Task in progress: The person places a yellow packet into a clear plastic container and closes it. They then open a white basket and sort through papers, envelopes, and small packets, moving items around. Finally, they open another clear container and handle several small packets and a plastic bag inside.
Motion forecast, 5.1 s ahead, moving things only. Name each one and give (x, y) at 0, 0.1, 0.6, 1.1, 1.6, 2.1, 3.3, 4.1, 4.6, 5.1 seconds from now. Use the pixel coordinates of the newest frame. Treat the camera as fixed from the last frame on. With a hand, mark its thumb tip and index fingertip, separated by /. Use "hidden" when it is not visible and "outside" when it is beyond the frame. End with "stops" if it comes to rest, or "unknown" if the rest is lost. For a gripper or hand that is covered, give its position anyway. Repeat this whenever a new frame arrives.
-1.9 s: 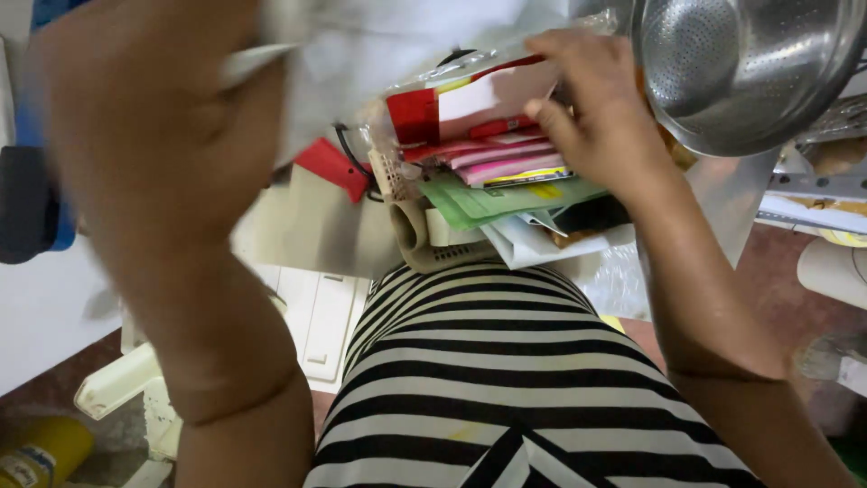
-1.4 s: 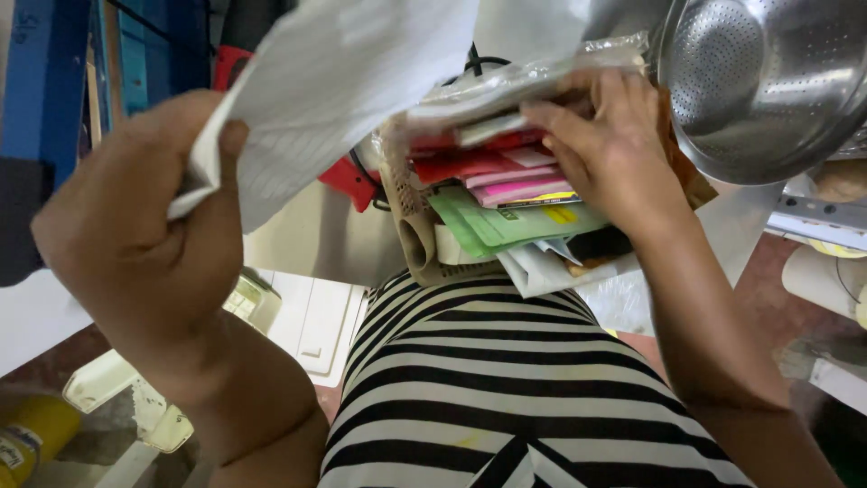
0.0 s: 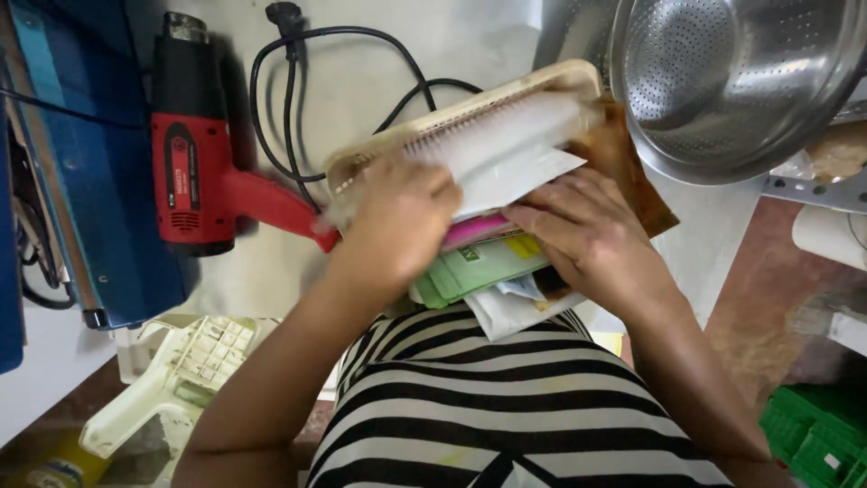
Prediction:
white papers in a clear sleeve: (494, 146) (475, 154) (487, 123) (475, 95) (465, 97) (499, 106) (502, 117) stops
stack of colored papers and envelopes: (488, 251) (489, 248) (477, 231) (477, 226) (476, 227) (515, 209) (505, 197) (507, 202) (546, 194) (518, 197)
gold foil pouches: (623, 163) (623, 163) (623, 163) (623, 163) (623, 163) (600, 141) (680, 201) (712, 207) (727, 210) (726, 206)
left hand: (446, 212)/(455, 191) (450, 231)/(454, 216) (429, 163)/(427, 119) (415, 131)/(406, 117) (408, 128)/(397, 108) (506, 210)/(483, 106) (643, 241)/(667, 183) (579, 264)/(580, 217) (530, 192)/(531, 187) (560, 307)/(604, 248)
right hand: (524, 224)/(503, 214) (529, 222)/(509, 218) (520, 214)/(500, 205) (517, 206)/(501, 191) (524, 206)/(506, 192) (616, 174)/(649, 127) (719, 222)/(728, 222) (726, 208)/(746, 225) (747, 211)/(762, 230) (745, 210)/(760, 230)

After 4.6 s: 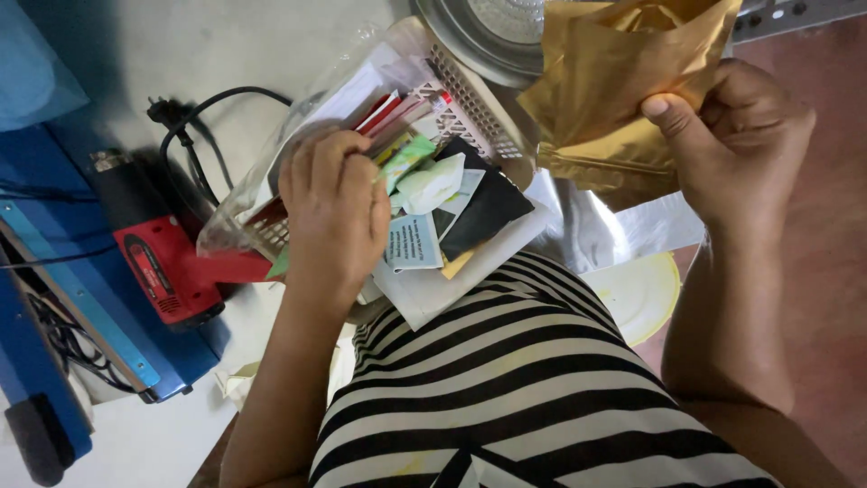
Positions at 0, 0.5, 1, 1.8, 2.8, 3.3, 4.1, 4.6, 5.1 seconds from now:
beige plastic basket: (390, 169) (390, 169) (390, 169) (390, 169) (414, 166) (361, 224) outside (2, 379) (14, 359)
white papers in a clear sleeve: (332, 111) (332, 111) (332, 111) (332, 111) (339, 80) (219, 134) outside outside outside
stack of colored papers and envelopes: (393, 176) (380, 188) (389, 152) (387, 145) (409, 122) (345, 162) outside outside outside
gold foil pouches: (623, 102) (623, 98) (636, 105) (476, 80) (534, 73) (280, 146) outside outside outside
left hand: (378, 181)/(370, 178) (479, 274)/(491, 201) (341, 181)/(382, 132) (387, 197)/(361, 162) (350, 304)/(339, 265) (308, 346)/(272, 292) outside (35, 468)/(8, 453) (42, 453)/(31, 443)
right hand: (648, 92)/(675, 106) (647, 92)/(676, 106) (660, 102)/(689, 117) (476, 117)/(493, 63) (557, 110)/(546, 98) unknown

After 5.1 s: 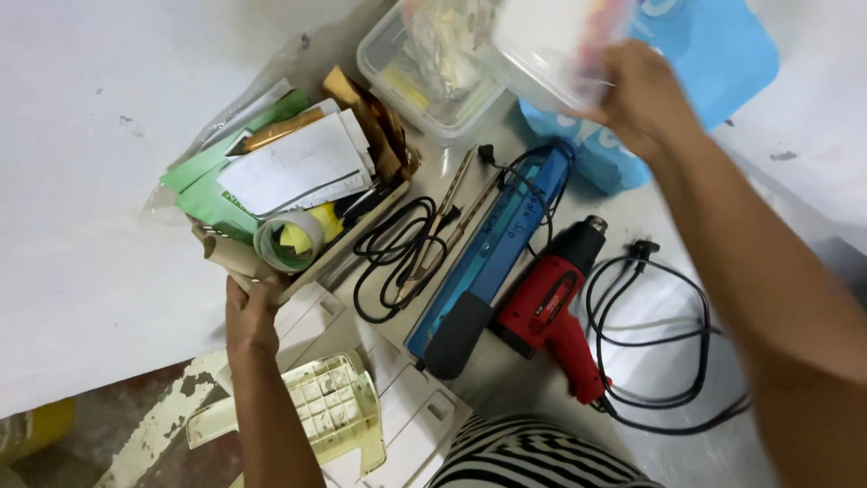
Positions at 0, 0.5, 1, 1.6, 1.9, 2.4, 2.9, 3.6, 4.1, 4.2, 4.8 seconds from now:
gold foil pouches: (371, 122) (355, 112) stops
small clear lidded container: (562, 47) (754, 358) (749, 458) outside outside outside outside (779, 483) (734, 432) (736, 431) hidden
left hand: (269, 280)/(253, 257) (420, 245)/(421, 216) (698, 451)/(719, 415) outside outside outside/(837, 480) (766, 486)/(789, 484) (708, 465)/(722, 460) (452, 137)/(435, 134) (461, 132)/(437, 130) (465, 110)/(459, 124)
right hand: (591, 67)/(594, 67) (782, 395)/(772, 382) outside outside outside outside outside (842, 483)/(772, 444) (807, 444)/(780, 432) (832, 432)/(809, 414) (521, 51)/(523, 78)

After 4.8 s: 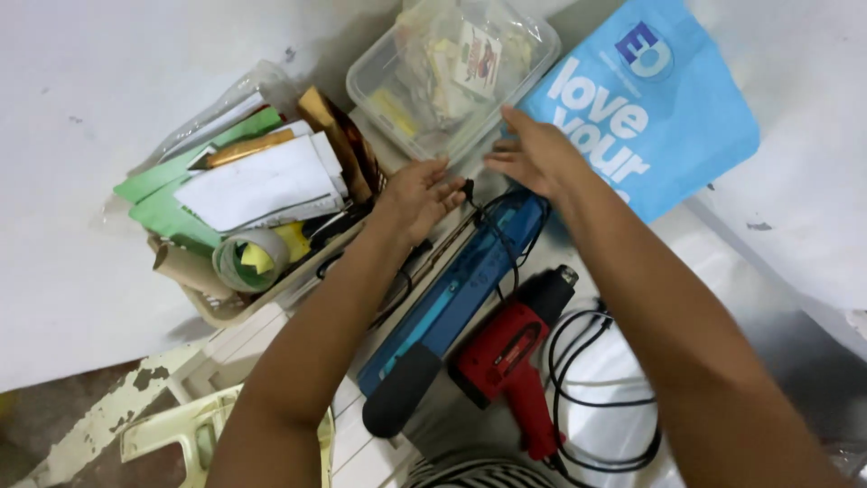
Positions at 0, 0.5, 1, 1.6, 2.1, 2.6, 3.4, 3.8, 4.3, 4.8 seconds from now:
large clear plastic container: (454, 79) (459, 70) (461, 66) (473, 62) outside outside outside outside stops
large clear container lid: (454, 72) (459, 64) (461, 60) (476, 57) outside outside outside outside outside outside
plastic bag of yellow labels: (444, 68) (442, 59) (434, 57) (559, 198) (805, 475) outside outside outside outside outside
packet of Instant tea labels: (478, 61) (484, 51) (482, 52) (622, 208) outside outside outside outside stops
left hand: (446, 158)/(440, 170) (445, 148)/(452, 170) (425, 122)/(438, 147) (498, 137)/(509, 112) outside outside outside/(719, 477) outside outside outside
right hand: (507, 108)/(510, 130) (475, 82)/(494, 107) (490, 97)/(506, 97) (614, 46)/(598, 53) outside outside outside outside outside outside

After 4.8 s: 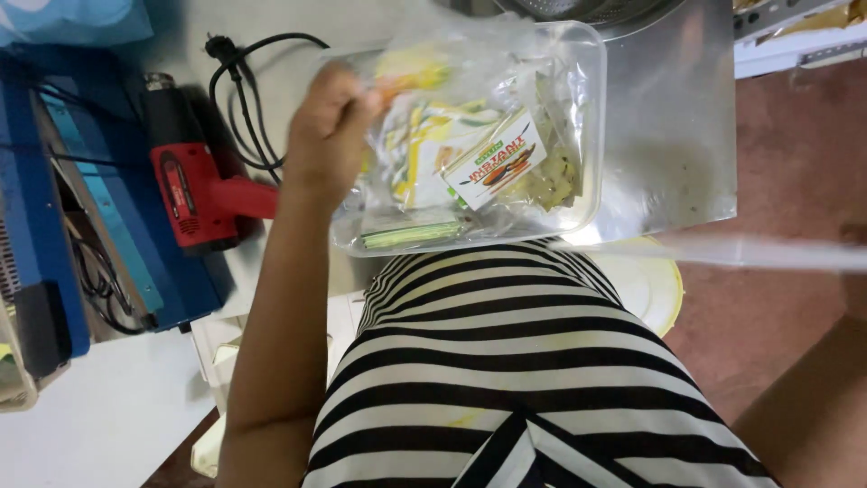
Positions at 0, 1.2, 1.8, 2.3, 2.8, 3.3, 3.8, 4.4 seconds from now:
large clear container lid: (718, 251) (632, 172) stops
plastic bag of yellow labels: (427, 129) (285, 240) (261, 215) stops
packet of Instant tea labels: (496, 160) (496, 160) (475, 165) (676, 47) (656, 66) (645, 68) (630, 74) (601, 69)
small clear packet of white QR labels: hidden (492, 89) (492, 89) (492, 89) (485, 96) (479, 102) (493, 111) (385, 85)
left hand: (373, 98)/(363, 120) (241, 236)/(239, 240) (223, 225)/(199, 206) (373, 152)/(392, 127) (480, 160)/(532, 65) (443, 127)/(448, 103) (482, 147)/(457, 85) (361, 120)/(335, 64)
right hand: outside/(866, 223) (735, 133)/(766, 120) (485, 159)/(453, 128) (723, 29)/outside (695, 63)/(697, 52) (683, 67)/(685, 60) (665, 69)/(663, 53) (649, 65)/(654, 60)

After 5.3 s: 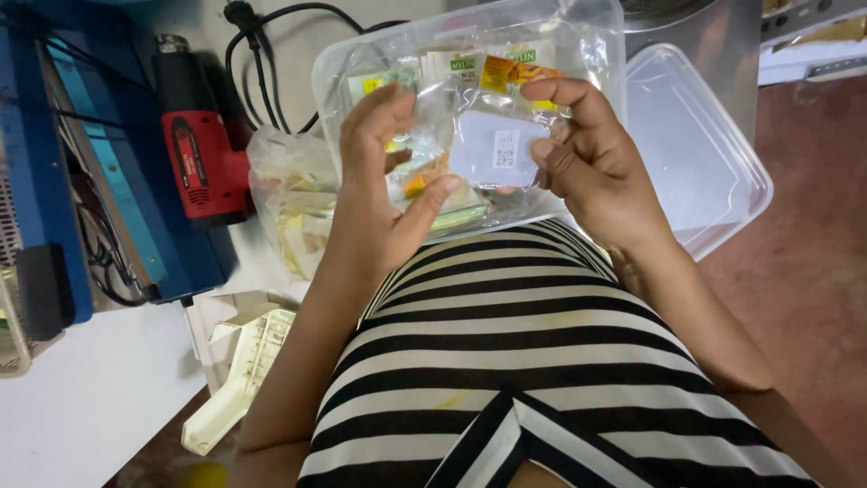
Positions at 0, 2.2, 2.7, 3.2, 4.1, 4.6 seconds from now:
packet of Instant tea labels: (519, 81) (495, 124) (499, 115) (494, 132) stops
small clear packet of white QR labels: (499, 146) (657, 166) stops
left hand: (455, 186)/(412, 106) (523, 174)/(526, 169) (525, 169)/(526, 163) (232, 111)/(249, 106) (267, 198)/(236, 183) (324, 223)/(284, 205)

